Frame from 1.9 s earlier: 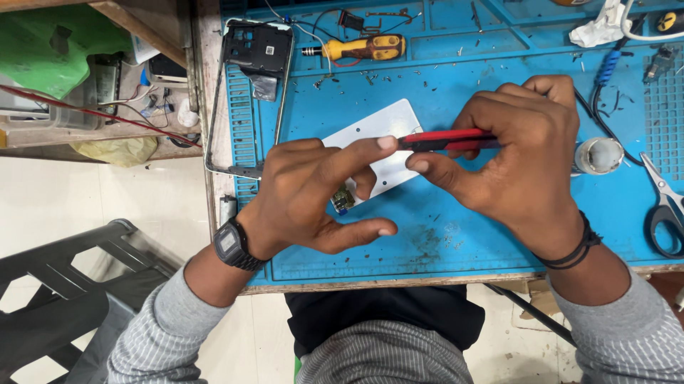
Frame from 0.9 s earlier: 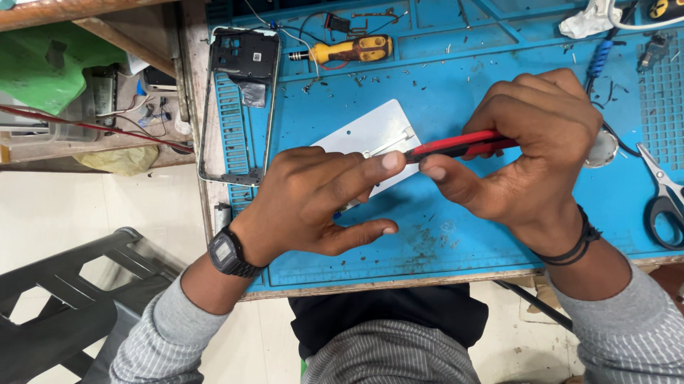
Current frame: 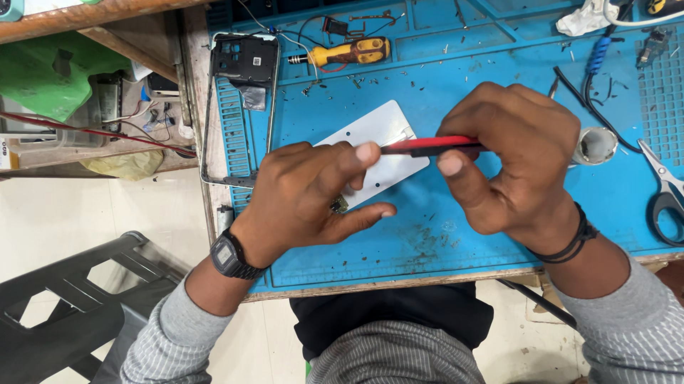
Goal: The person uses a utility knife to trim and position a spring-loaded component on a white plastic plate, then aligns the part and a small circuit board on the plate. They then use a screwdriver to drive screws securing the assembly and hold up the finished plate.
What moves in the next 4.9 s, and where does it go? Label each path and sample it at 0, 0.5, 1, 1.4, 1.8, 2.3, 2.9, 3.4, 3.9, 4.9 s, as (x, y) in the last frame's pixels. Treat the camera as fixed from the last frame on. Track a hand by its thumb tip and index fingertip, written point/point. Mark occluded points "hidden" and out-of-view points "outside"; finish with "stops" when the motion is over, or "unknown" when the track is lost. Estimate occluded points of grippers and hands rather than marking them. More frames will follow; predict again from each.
red utility knife: (444, 145) (441, 157) (441, 136) (446, 145) (444, 143) (429, 120) (451, 128) (479, 58) (473, 53) (469, 34)
left hand: (392, 212)/(374, 137) (391, 210)/(367, 141) (379, 246)/(367, 145) (392, 237)/(398, 179) (392, 219)/(390, 161) (387, 196)/(362, 114) (390, 205)/(392, 144) (388, 185)/(380, 113) (386, 182)/(372, 156) (386, 186)/(371, 162)
right hand: (424, 154)/(449, 138) (420, 165)/(465, 154) (406, 152)/(453, 138) (406, 180)/(451, 134) (411, 167)/(451, 135) (418, 125)/(433, 113) (416, 157)/(469, 134) (480, 78)/(494, 52) (481, 98)/(475, 59) (469, 109)/(469, 66)

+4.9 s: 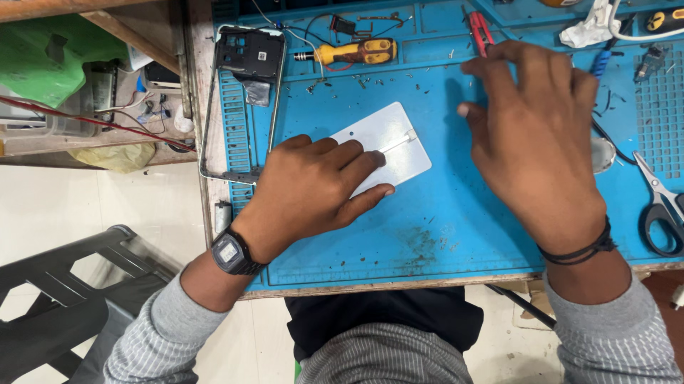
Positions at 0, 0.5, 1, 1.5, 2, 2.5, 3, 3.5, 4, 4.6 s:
white plate with spring clamp: (387, 149) (388, 150) (387, 150) (388, 150) (388, 150) (386, 148) (386, 148) (384, 150) (373, 163) (384, 155)
small green circuit board: hidden hidden hidden hidden hidden hidden hidden hidden (340, 194) (347, 174)
left hand: (386, 187)/(371, 163) (388, 189)/(371, 165) (389, 190)/(370, 165) (389, 191)/(370, 166) (388, 189)/(371, 165) (386, 189)/(366, 167) (388, 190)/(371, 166) (378, 169)/(367, 152) (360, 178)/(352, 162) (364, 174)/(352, 155)
right hand: (471, 114)/(473, 72) (449, 130)/(432, 92) (468, 127)/(443, 99) (476, 120)/(463, 112) (467, 119)/(463, 117) (432, 121)/(435, 130) (671, 107)/(516, 203) (493, 77)/(475, 107) (392, 178)/(375, 151) (406, 159)/(400, 149)

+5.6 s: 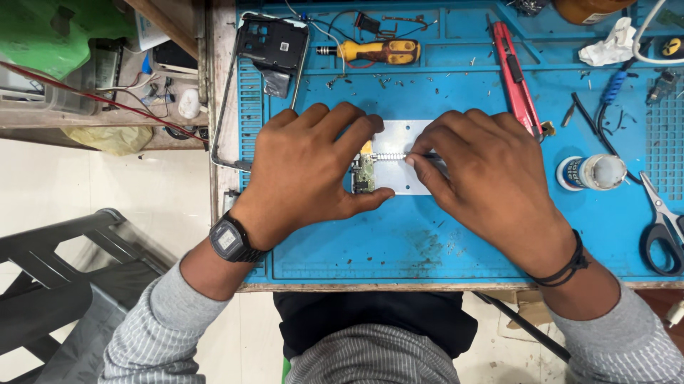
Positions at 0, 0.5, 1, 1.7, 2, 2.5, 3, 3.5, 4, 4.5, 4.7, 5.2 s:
white plate with spring clamp: (398, 157) (401, 161) (401, 162) (416, 148) (409, 134) (418, 155) (415, 175) (409, 171) (403, 169) (403, 168) (405, 167) (399, 169)
small green circuit board: (363, 171) (366, 176) (362, 177) (370, 177) (365, 180) (370, 185) (372, 196) (369, 195) (369, 188) stops
left hand: (390, 191)/(373, 128) (403, 190)/(382, 125) (387, 209)/(384, 119) (387, 172)/(397, 140) (372, 167)/(392, 171) (391, 183)/(380, 182) (401, 207)/(381, 145) (392, 210)/(377, 149) (394, 207)/(387, 135) (400, 203)/(388, 135) stops
right hand: (414, 160)/(424, 156) (415, 162)/(426, 153) (414, 164)/(424, 157) (434, 138)/(452, 125) (437, 130)/(468, 108) (449, 125)/(475, 115) (435, 143)/(443, 135) (427, 149)/(437, 129) (417, 157)/(430, 135) (416, 153)/(429, 131) (415, 152)/(428, 133) (409, 159)/(421, 137)

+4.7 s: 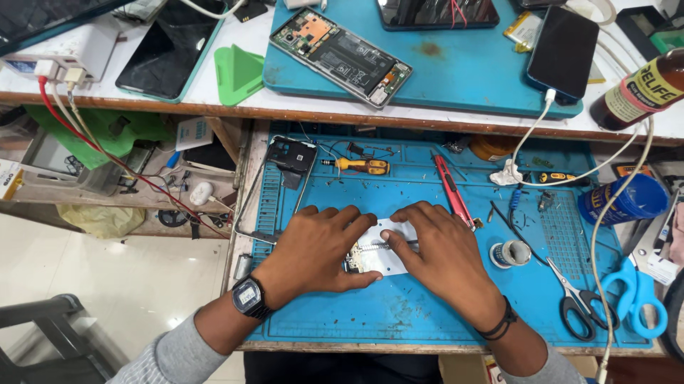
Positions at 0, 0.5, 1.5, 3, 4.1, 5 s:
right hand: (388, 236)/(398, 223) (384, 240)/(392, 225) (368, 253)/(379, 245) (367, 256)/(378, 247) stops

